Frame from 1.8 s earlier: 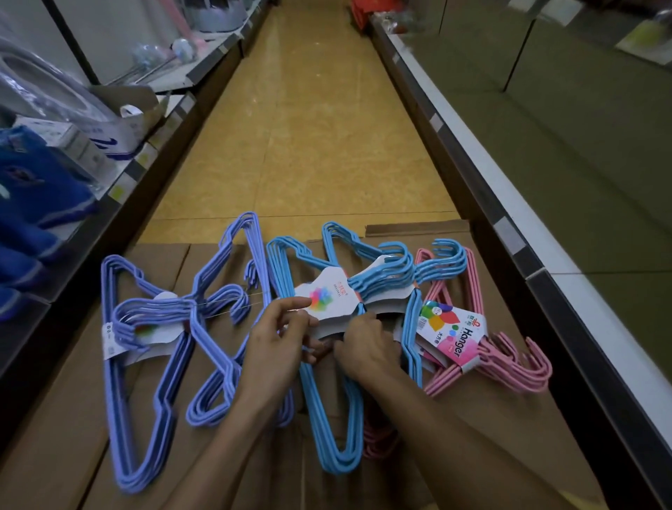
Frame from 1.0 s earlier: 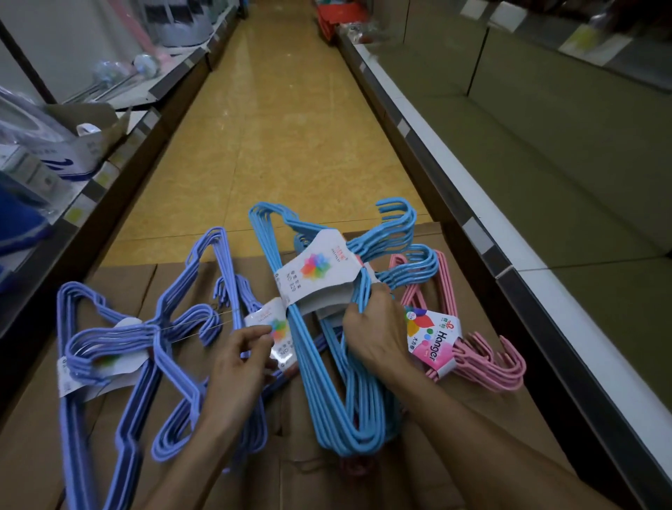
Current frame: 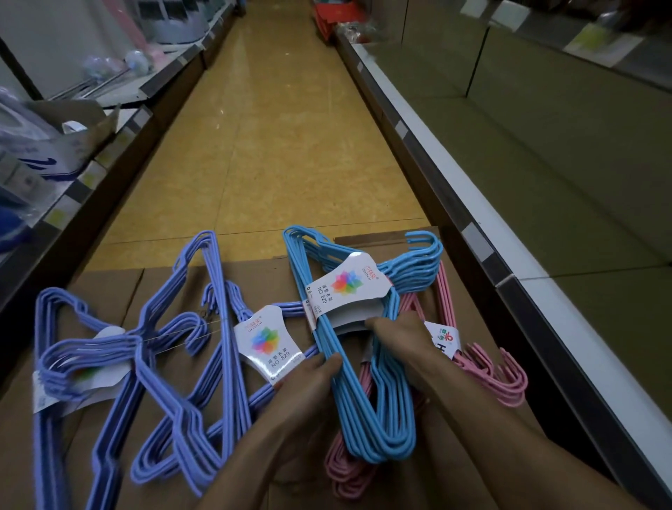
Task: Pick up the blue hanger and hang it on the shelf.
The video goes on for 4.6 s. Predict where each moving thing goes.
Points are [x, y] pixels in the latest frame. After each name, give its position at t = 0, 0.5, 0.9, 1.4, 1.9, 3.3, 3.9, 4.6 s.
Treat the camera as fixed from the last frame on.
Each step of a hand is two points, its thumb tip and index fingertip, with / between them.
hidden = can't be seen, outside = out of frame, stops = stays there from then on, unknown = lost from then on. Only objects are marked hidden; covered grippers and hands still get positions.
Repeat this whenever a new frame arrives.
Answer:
bundle of light blue hangers: [352, 300] [351, 297] [355, 290] [360, 294] [349, 275] hidden hidden hidden
left hand: [340, 354]/[352, 353] [329, 335]/[346, 348] [295, 298]/[312, 314] [317, 260]/[338, 289] [310, 247]/[323, 260] unknown
right hand: [369, 322]/[381, 323] [356, 332]/[358, 343] [365, 337]/[370, 350] [369, 339]/[375, 340] [376, 347]/[382, 303] unknown

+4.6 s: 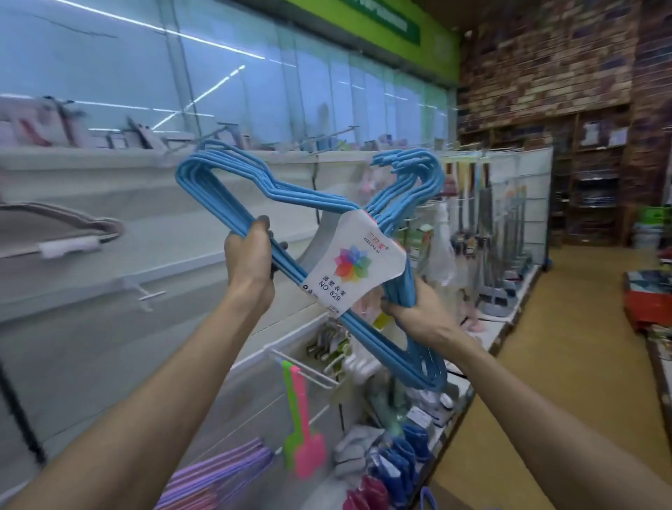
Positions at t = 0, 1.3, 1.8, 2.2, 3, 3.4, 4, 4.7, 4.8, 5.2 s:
bundle of light blue hangers: [352, 264] outside hidden hidden hidden hidden hidden hidden hidden hidden
right hand: [383, 305]/[390, 290] outside unknown

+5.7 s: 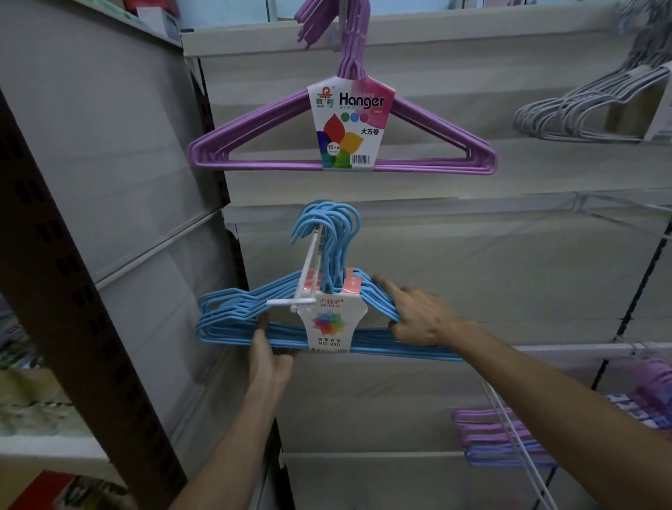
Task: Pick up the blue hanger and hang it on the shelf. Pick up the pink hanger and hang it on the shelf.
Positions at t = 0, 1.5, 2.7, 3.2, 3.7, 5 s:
bundle of light blue hangers: [330, 320] [319, 326] [380, 365] hidden hidden hidden
left hand: [274, 310]/[273, 313] [274, 337]/[287, 344] [549, 390]/[556, 383] unknown
right hand: [391, 323]/[372, 274] [324, 194]/[325, 198] outside unknown

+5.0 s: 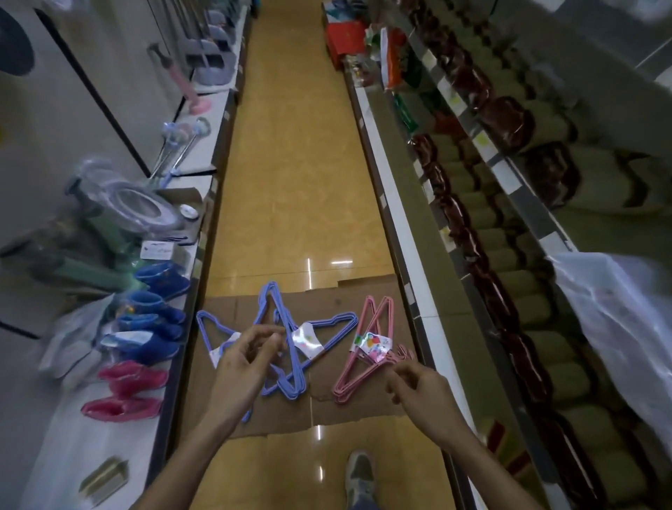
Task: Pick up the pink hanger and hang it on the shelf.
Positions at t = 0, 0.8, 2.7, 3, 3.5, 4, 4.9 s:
bundle of pink hangers: [372, 347] [372, 347] [369, 347] [373, 349] [376, 349] [378, 352] [343, 321]
left hand: [278, 334]/[286, 331] [329, 353]/[333, 355] [349, 359]/[352, 371] [355, 361]/[349, 372] [355, 335]/[352, 347] [368, 327]/[370, 329] [303, 293]/[308, 295]
right hand: [388, 373]/[384, 384] [369, 365]/[371, 376] [368, 366]/[369, 365] [369, 371]/[368, 370] [378, 370]/[381, 367] [383, 374]/[385, 362] [346, 323]/[359, 312]

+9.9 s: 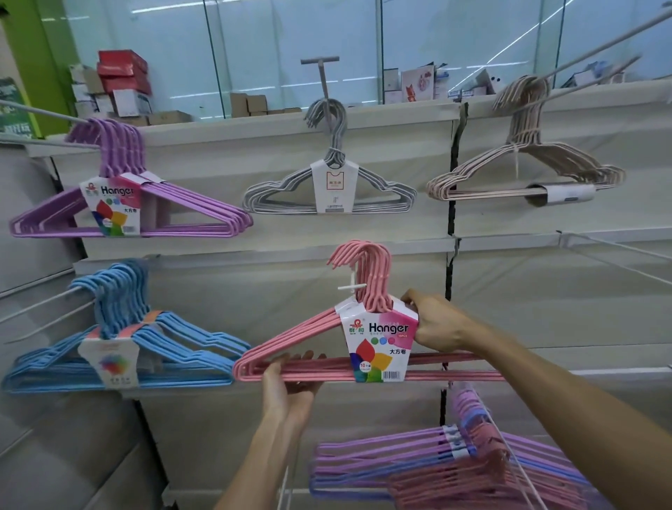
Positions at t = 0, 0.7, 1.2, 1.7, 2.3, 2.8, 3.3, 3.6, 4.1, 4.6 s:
bundle of pink hangers: [378, 340] [370, 329] [363, 334] [364, 334] [365, 334] [364, 335] [356, 338] stops
left hand: [295, 356]/[300, 351] [304, 337]/[307, 330] [303, 342]/[301, 335] [310, 351]/[309, 346] [301, 298]/[313, 311] [331, 253]/[336, 257] [340, 251]/[345, 254] [328, 276]/[329, 268] [340, 397]/[353, 387] outside
right hand: [398, 330]/[401, 309] [385, 324]/[394, 297] [381, 328]/[388, 306] [384, 339]/[385, 294] [393, 266]/[391, 256] [368, 244]/[362, 249] [362, 250]/[361, 251] [387, 274]/[385, 268] [502, 370]/[488, 365] outside

